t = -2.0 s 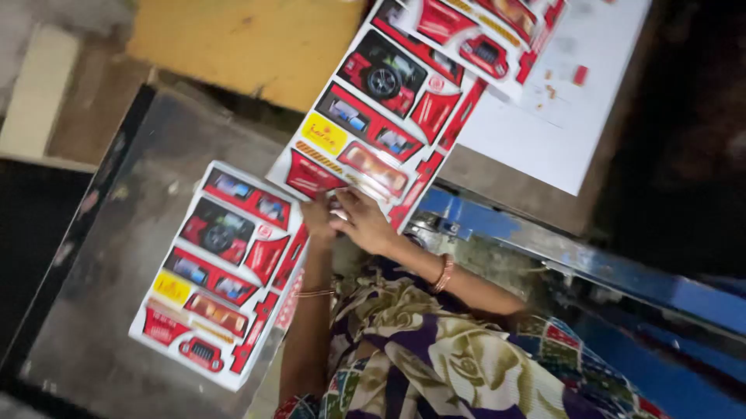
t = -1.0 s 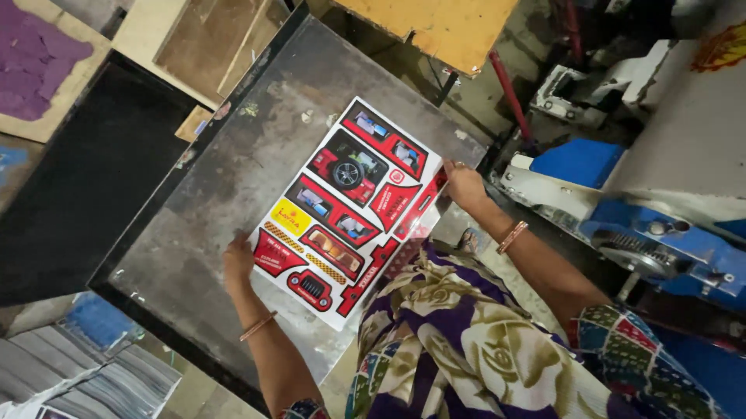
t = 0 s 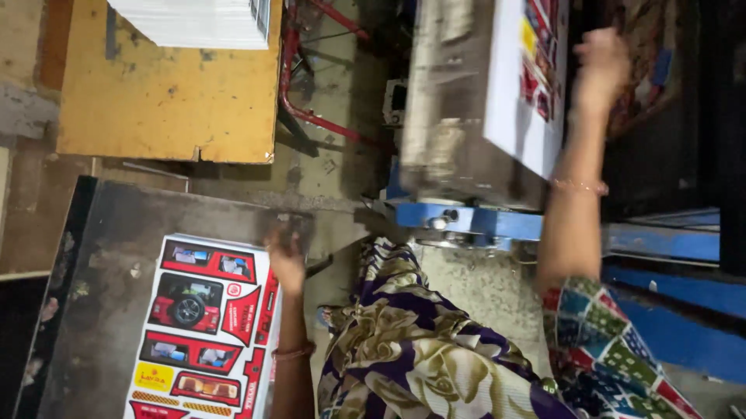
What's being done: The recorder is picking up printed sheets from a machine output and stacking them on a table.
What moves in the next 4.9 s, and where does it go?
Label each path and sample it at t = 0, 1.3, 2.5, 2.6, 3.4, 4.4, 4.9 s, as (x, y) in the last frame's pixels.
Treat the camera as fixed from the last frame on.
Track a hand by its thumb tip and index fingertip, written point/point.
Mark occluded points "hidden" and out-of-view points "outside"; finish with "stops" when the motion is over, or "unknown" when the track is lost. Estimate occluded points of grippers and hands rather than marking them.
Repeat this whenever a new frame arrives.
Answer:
red jeep sticker sheet: (540, 41) (249, 353) (204, 356) (204, 356) hidden hidden hidden
red jeep sticker sheet: hidden hidden (525, 36) (495, 24) (232, 370) (222, 361) (222, 361)
left hand: (294, 234)/(280, 226) (191, 406)/(180, 396) (317, 240)/(307, 229) (323, 239)/(312, 226) outside (243, 325)/(232, 325) (339, 238)/(331, 226)
right hand: (606, 39)/(590, 41) (342, 287)/(316, 259) (554, 48)/(551, 56) (457, 98)/(484, 80) (294, 343)/(275, 325) (391, 252)/(387, 241) (649, 34)/(624, 38)

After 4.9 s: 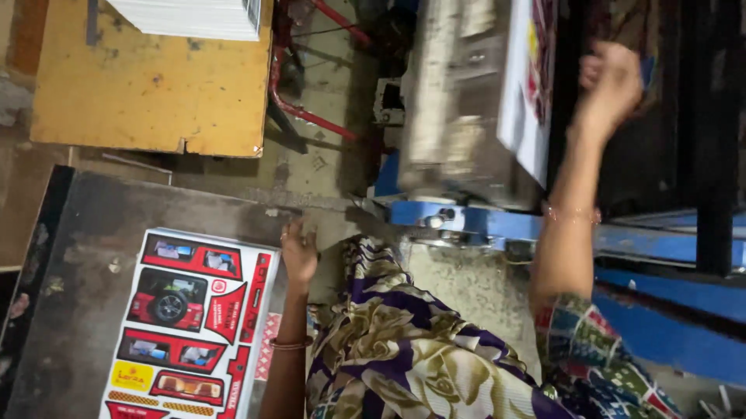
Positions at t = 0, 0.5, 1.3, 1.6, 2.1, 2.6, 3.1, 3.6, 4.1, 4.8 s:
red jeep sticker sheet: (540, 47) (287, 160) (226, 338) (219, 339) (192, 354) (192, 354) (192, 354) hidden hidden hidden
red jeep sticker sheet: hidden (373, 55) hidden hidden hidden (527, 48) (248, 234) (231, 338) (231, 333) (233, 327)
left hand: (312, 231)/(304, 219) (272, 254)/(257, 246) (147, 410)/(130, 404) (143, 403)/(142, 393) (235, 289)/(218, 280) (309, 238)/(305, 227) (190, 323)/(197, 329) outside (143, 417)/(120, 413) (145, 417)/(120, 414)
right hand: (620, 47)/(598, 49) (271, 300)/(261, 257) (318, 288)/(282, 251) (306, 280)/(288, 246) (390, 238)/(384, 237) (500, 81)/(504, 80) (271, 301)/(261, 279) (305, 313)/(269, 276) (269, 346)/(250, 321) (273, 280)/(270, 240)

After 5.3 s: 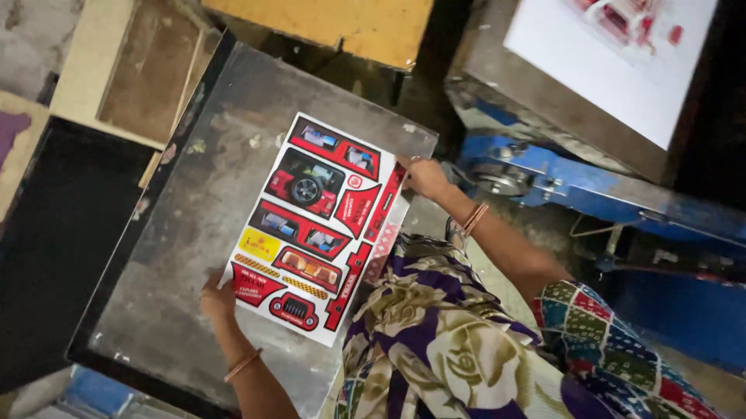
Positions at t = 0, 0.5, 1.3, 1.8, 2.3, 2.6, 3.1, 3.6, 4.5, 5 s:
red jeep sticker sheet: (624, 17) (624, 17) hidden hidden outside (449, 99) (360, 246) (366, 237) (319, 236) (319, 236)
red jeep sticker sheet: hidden hidden hidden hidden hidden outside outside outside outside (495, 78)
left hand: (230, 279)/(220, 268) (334, 203)/(349, 196) (494, 156)/(499, 161) (465, 141)/(467, 143) (497, 109)/(499, 104) (374, 168)/(375, 175) (285, 306)/(276, 307) (278, 282)/(275, 273) (441, 154)/(436, 143) (413, 173)/(407, 164)
right hand: (405, 186)/(399, 156) (373, 285)/(353, 218) (519, 210)/(508, 190) (744, 94)/(728, 101) (558, 62)/(597, 35) (442, 177)/(443, 140) (442, 238)/(413, 216) (456, 206)/(448, 171) outside (448, 188)/(455, 142)

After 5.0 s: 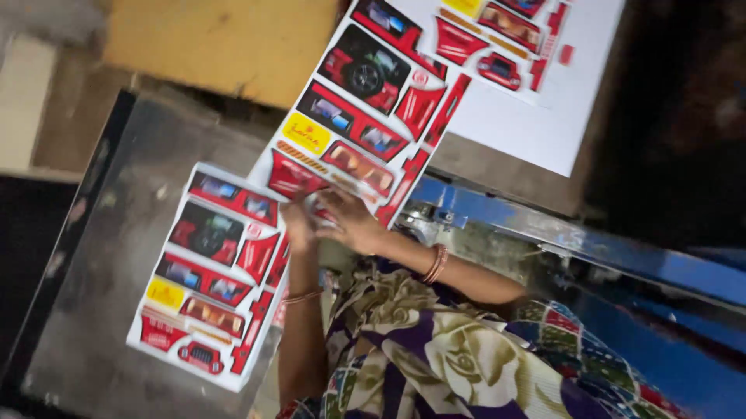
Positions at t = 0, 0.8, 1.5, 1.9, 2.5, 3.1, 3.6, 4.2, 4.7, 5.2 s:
red jeep sticker sheet: (359, 116) (251, 285) (245, 269) (245, 269) (245, 269) hidden hidden hidden hidden hidden
red jeep sticker sheet: (504, 23) hidden hidden hidden (376, 127) (251, 311) (260, 298) (262, 272) (262, 272) hidden
red jeep sticker sheet: hidden hidden hidden hidden (528, 24) hidden hidden hidden (558, 17) (260, 261)
left hand: (311, 206)/(304, 197) (177, 328)/(161, 320) (310, 222)/(289, 212) (351, 187)/(341, 171) (329, 212)/(310, 197) (188, 361)/(166, 365) (176, 326)/(176, 319) (340, 193)/(329, 180) (373, 183)/(368, 169) (208, 318)/(199, 318)
right hand: (323, 229)/(326, 182) (357, 239)/(339, 200) (432, 221)/(425, 209) outside (351, 224)/(353, 188) (343, 276)/(323, 239) (362, 248)/(351, 209) (584, 165)/(574, 159) (480, 101)/(506, 79) (326, 264)/(316, 247)

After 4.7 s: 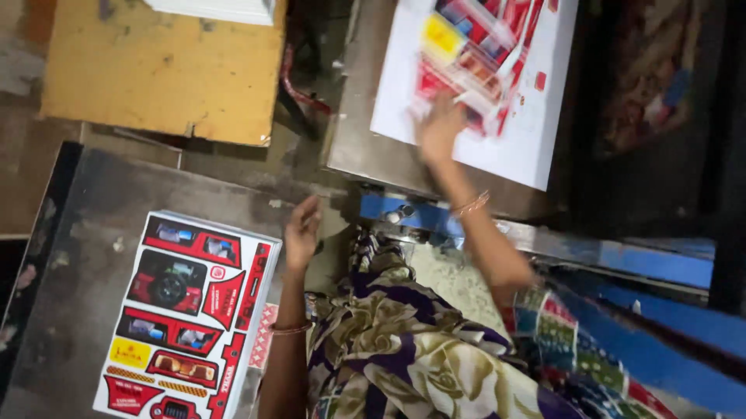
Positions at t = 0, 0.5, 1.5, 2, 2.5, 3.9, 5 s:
red jeep sticker sheet: (478, 35) (204, 302) (218, 331) (213, 319) (213, 319) hidden hidden
red jeep sticker sheet: hidden (450, 84) hidden hidden (505, 25) (248, 319) (229, 294)
left hand: (317, 210)/(311, 195) (160, 362)/(152, 361) (148, 356)/(134, 359) (308, 219)/(296, 206) (361, 197)/(359, 185) (168, 350)/(168, 349) (353, 182)/(346, 171)
right hand: (418, 117)/(442, 93) (271, 300)/(260, 283) (325, 267)/(315, 246) (596, 172)/(582, 179) (422, 123)/(454, 95) (347, 258)/(334, 219) (421, 113)/(433, 81)

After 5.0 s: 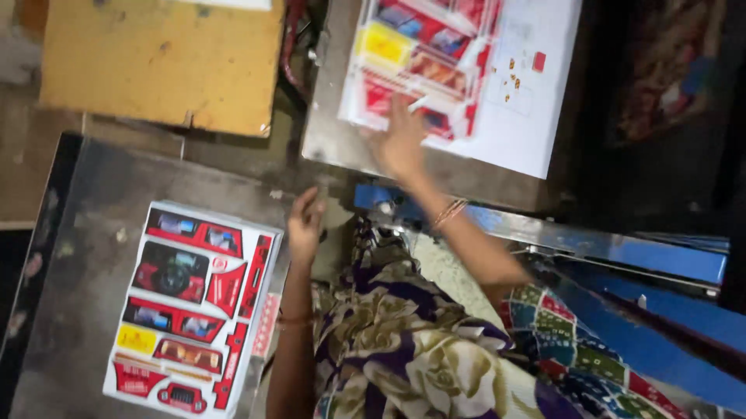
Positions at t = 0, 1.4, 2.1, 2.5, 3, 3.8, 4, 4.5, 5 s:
red jeep sticker sheet: (425, 41) (236, 310) (197, 323) (197, 323) hidden hidden hidden hidden hidden
red jeep sticker sheet: hidden hidden hidden (362, 81) (204, 324) (230, 322) (210, 319) stops
red jeep sticker sheet: hidden hidden hidden hidden (497, 82) hidden hidden hidden (364, 93)
left hand: (318, 201)/(312, 189) (153, 351)/(147, 351) (304, 214)/(295, 201) (321, 213)/(317, 199) (163, 387)/(157, 384) (146, 366)/(143, 363) (172, 323)/(156, 324) (296, 212)/(282, 199) (320, 207)/(320, 199)
right hand: (387, 131)/(396, 100) (325, 264)/(316, 224) (696, 56)/(655, 70) (333, 195)/(349, 158) (281, 302)/(268, 283) (324, 270)/(309, 237) (348, 258)/(340, 236) (702, 89)/(669, 111) (337, 209)/(346, 167)

